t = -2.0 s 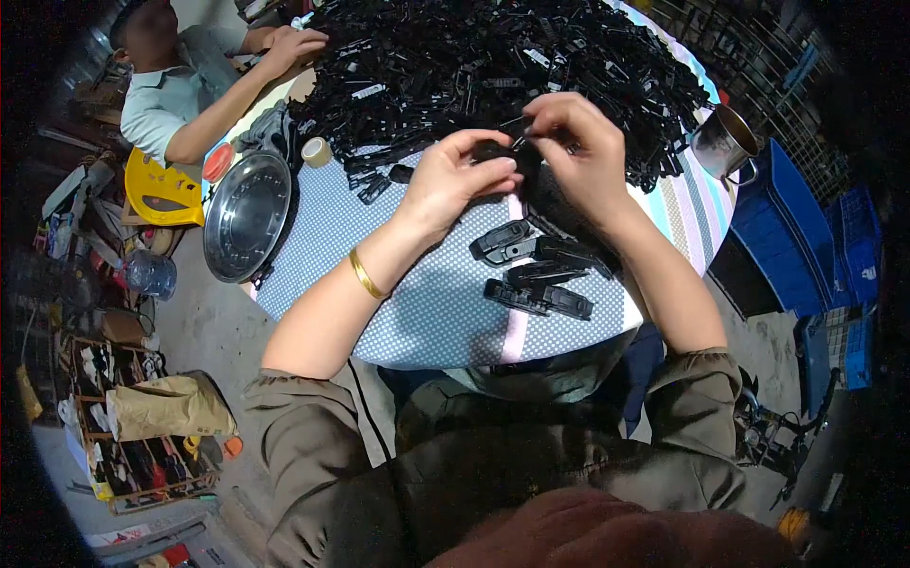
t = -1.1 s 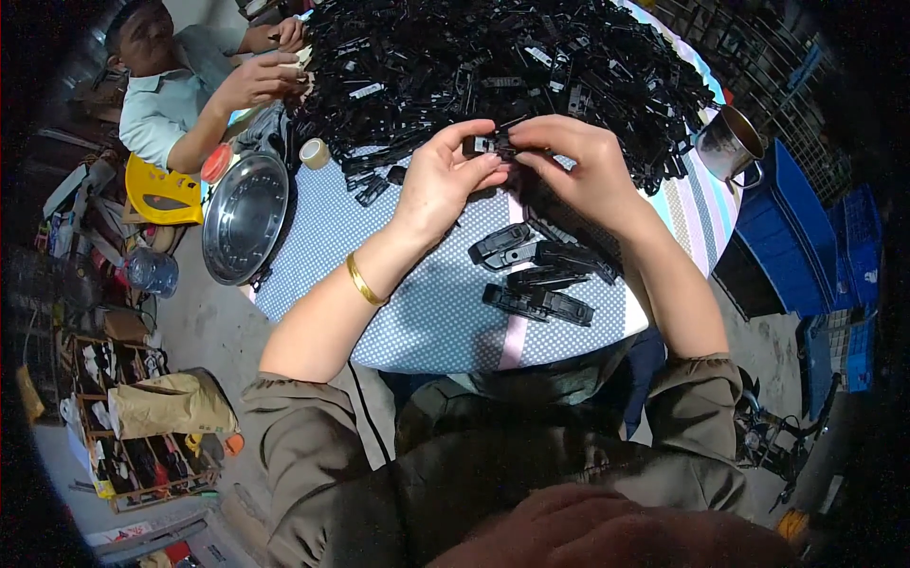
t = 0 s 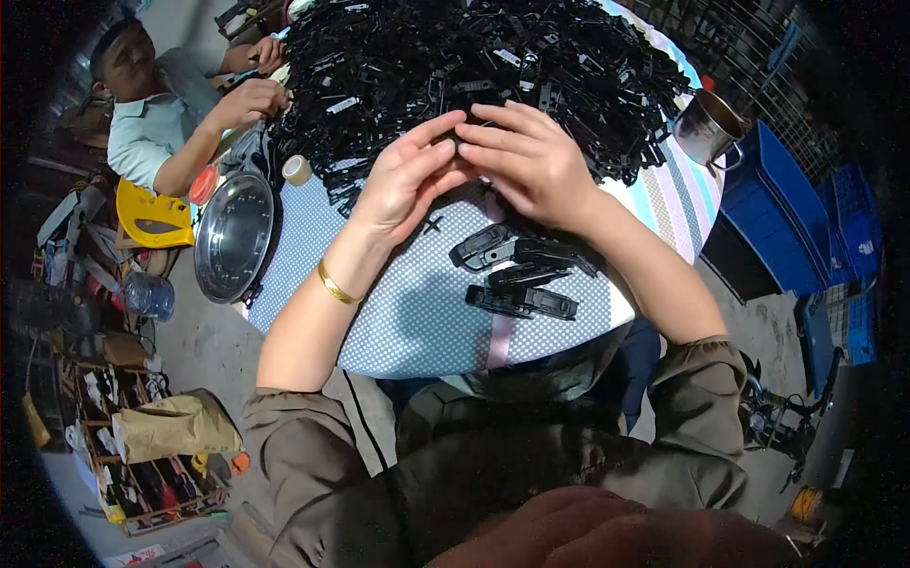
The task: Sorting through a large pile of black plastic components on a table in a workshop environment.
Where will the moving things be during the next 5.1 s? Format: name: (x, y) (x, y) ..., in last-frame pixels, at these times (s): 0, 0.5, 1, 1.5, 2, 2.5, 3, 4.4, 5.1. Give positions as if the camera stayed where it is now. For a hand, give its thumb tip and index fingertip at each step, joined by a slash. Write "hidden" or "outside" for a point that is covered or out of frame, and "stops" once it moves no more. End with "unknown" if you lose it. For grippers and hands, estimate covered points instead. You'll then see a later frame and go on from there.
black plastic buckle: (466, 143) (503, 181) (490, 161) (476, 159) (484, 155) (528, 205) (529, 225) stops
black plastic buckle: hidden hidden hidden hidden hidden hidden (486, 129) (466, 132) (470, 142)
left hand: (445, 140)/(461, 116) (490, 179)/(504, 158) (475, 161)/(486, 146) (460, 154)/(476, 144) (472, 155)/(471, 132) (517, 219)/(534, 184) (471, 159)/(471, 137) (442, 133)/(455, 117) (448, 140)/(464, 127)
right hand: (492, 160)/(473, 141) (553, 128)/(555, 97) (514, 154)/(505, 138) (506, 172)/(486, 153) (483, 168)/(470, 115) (531, 123)/(510, 121) (504, 127)/(510, 110) (486, 136)/(476, 119) (484, 144)/(478, 117)

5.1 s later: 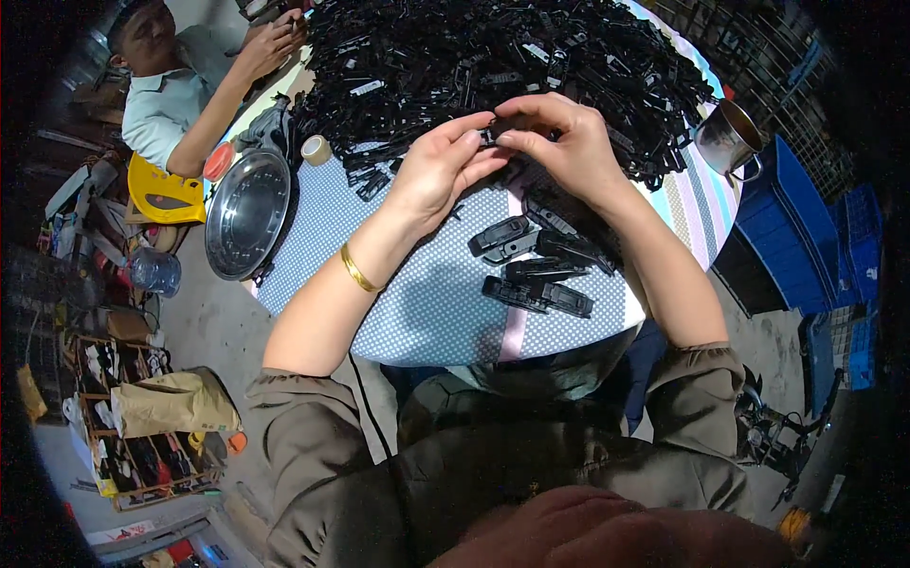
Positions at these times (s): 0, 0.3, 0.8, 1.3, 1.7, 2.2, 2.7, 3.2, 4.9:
black plastic buckle: (495, 133) (496, 129) (481, 140) (457, 113) (495, 144) (482, 134) (471, 145) (482, 140) (534, 219)
left hand: (474, 130)/(489, 118) (474, 133)/(486, 116) (485, 137)/(497, 123) (435, 110)/(444, 103) (476, 133)/(490, 127) (467, 129)/(482, 121) (480, 145)/(487, 124) (489, 140)/(488, 102) (492, 102)/(482, 93)
right hand: (509, 136)/(504, 109) (508, 136)/(509, 105) (499, 154)/(494, 125) (520, 177)/(498, 156) (527, 120)/(520, 101) (510, 145)/(503, 127) (505, 159)/(480, 129) (509, 149)/(497, 123) (529, 109)/(534, 93)

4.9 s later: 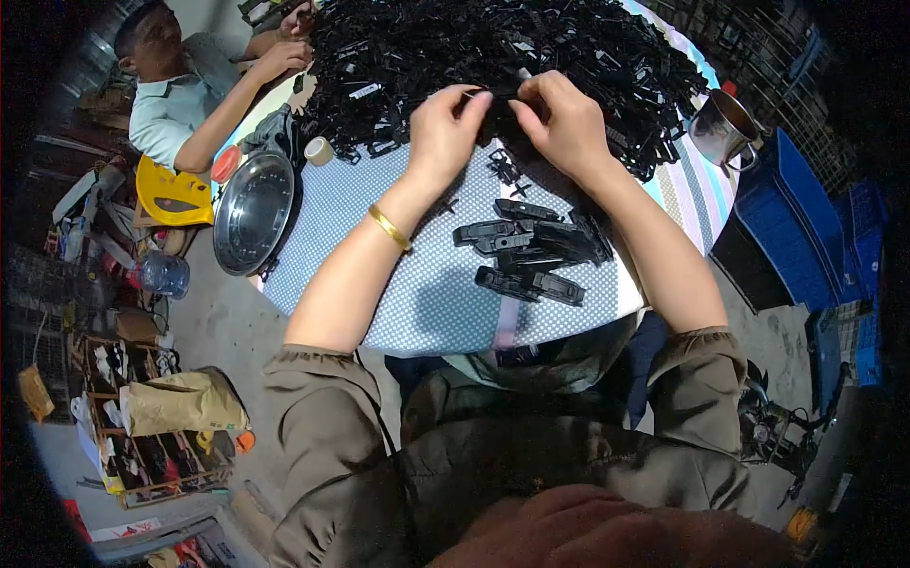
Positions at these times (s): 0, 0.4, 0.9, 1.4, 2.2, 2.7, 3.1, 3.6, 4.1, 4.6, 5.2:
black plastic buckle: (486, 99) (471, 102) (502, 101) (502, 103) (495, 108) (484, 108) (502, 111) (497, 117) (497, 102) (552, 233) hidden
left hand: (484, 100)/(475, 92) (450, 91)/(458, 86) (476, 103)/(487, 93) (476, 104)/(486, 93) (472, 98)/(472, 88) (461, 102)/(468, 96) (481, 109)/(489, 95) (494, 119)/(482, 99) (498, 102)/(500, 76) (550, 258)/(572, 234) (472, 134)/(466, 114)
right hand: (520, 105)/(524, 90) (520, 169)/(506, 147) (522, 103)/(521, 97) (526, 100)/(534, 97) (556, 165)/(554, 141) (544, 144)/(529, 115) (521, 101)/(529, 110) (508, 114)/(521, 124) (523, 105)/(517, 101) (504, 170)/(501, 144) (517, 116)/(525, 118)

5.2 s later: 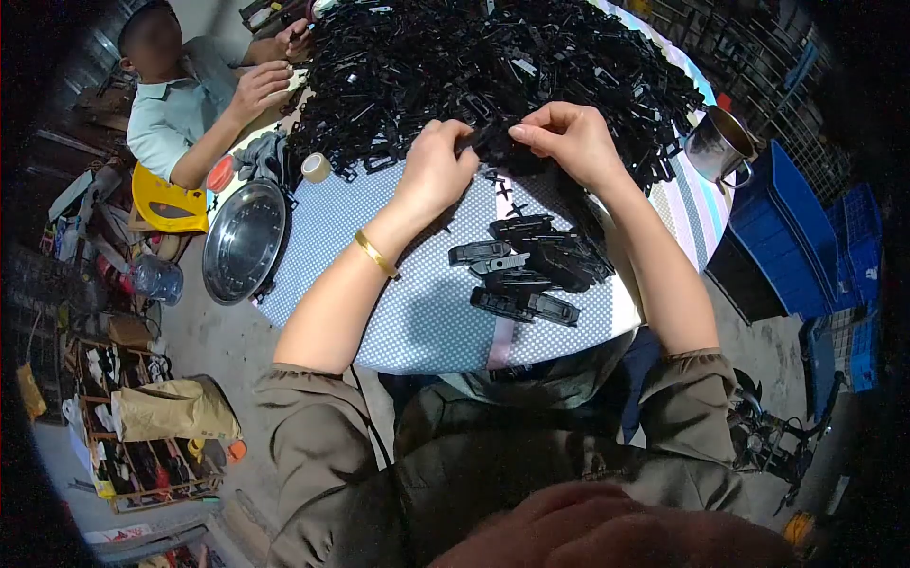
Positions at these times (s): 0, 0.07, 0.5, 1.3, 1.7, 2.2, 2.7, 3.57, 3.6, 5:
black plastic buckle: (481, 135) (479, 129) (494, 126) (494, 126) (479, 117) (490, 134) (492, 137) (498, 133) (497, 133) (546, 210)
left hand: (467, 152)/(462, 131) (475, 147)/(470, 126) (479, 133)/(486, 121) (497, 135)/(496, 104) (452, 116)/(465, 106) (470, 125)/(483, 117) (481, 135)/(485, 122) (499, 136)/(496, 115) (498, 136)/(496, 116) (535, 214)/(550, 198)
right hand: (513, 135)/(521, 136) (512, 134)/(520, 134) (515, 123)/(527, 125) (523, 125)/(556, 139) (533, 171)/(533, 157) (520, 149)/(513, 132) (515, 154)/(500, 139) (512, 146)/(500, 106) (512, 146)/(500, 105) (591, 199)/(610, 184)

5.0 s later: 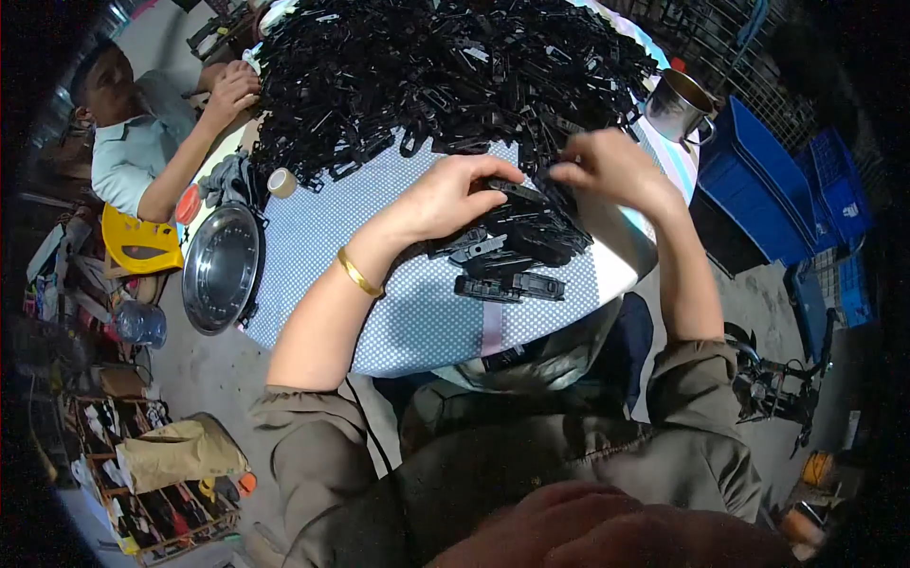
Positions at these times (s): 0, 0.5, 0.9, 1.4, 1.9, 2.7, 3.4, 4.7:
black plastic buckle: (515, 192) (519, 231) hidden hidden hidden hidden hidden hidden
black plastic buckle: hidden hidden (486, 111) (394, 104) (415, 112) (444, 126) (452, 122) (460, 135)
left hand: (505, 197)/(517, 179) (523, 214)/(528, 208) (483, 159)/(479, 143) (402, 95)/(412, 97) (509, 167)/(501, 127) (448, 128)/(447, 117) (449, 136)/(443, 107) (442, 128)/(453, 119)
right hand: (558, 175)/(574, 159) (542, 149)/(555, 138) (514, 121)/(501, 89) (453, 88)/(437, 64) (325, 188)/(306, 170) (485, 105)/(476, 91) (485, 118)/(476, 104) (485, 139)/(478, 122)

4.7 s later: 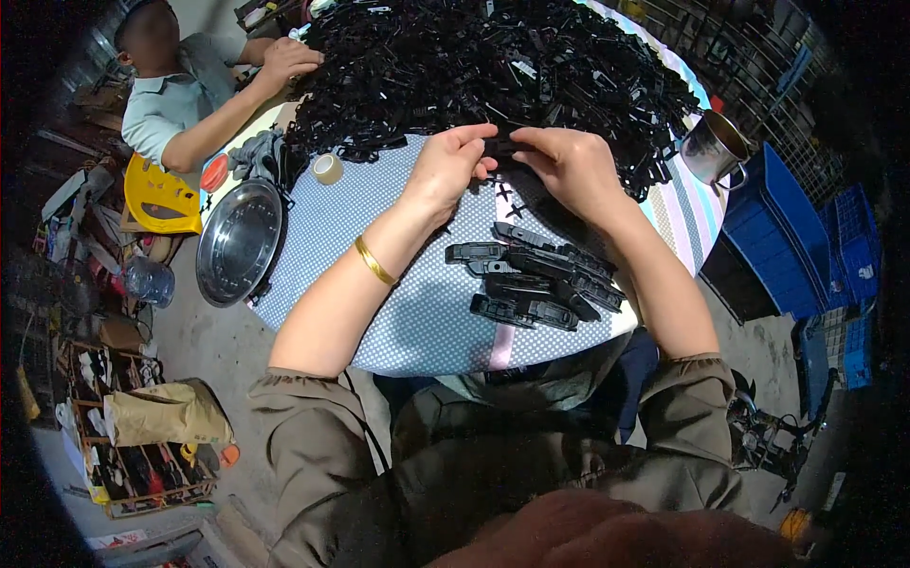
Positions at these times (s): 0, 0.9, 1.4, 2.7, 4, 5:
black plastic buckle: (499, 148) (509, 134) (497, 133) (490, 153) (503, 162) (496, 122)
left hand: (482, 138)/(494, 130) (484, 132)/(488, 121) (468, 128)/(484, 121) (503, 160)/(493, 133) (498, 165)/(498, 150) (490, 129)/(504, 140)
right hand: (524, 155)/(519, 137) (581, 97)/(579, 99) (542, 157)/(555, 145) (521, 172)/(507, 141) (516, 171)/(511, 142) (539, 124)/(539, 99)

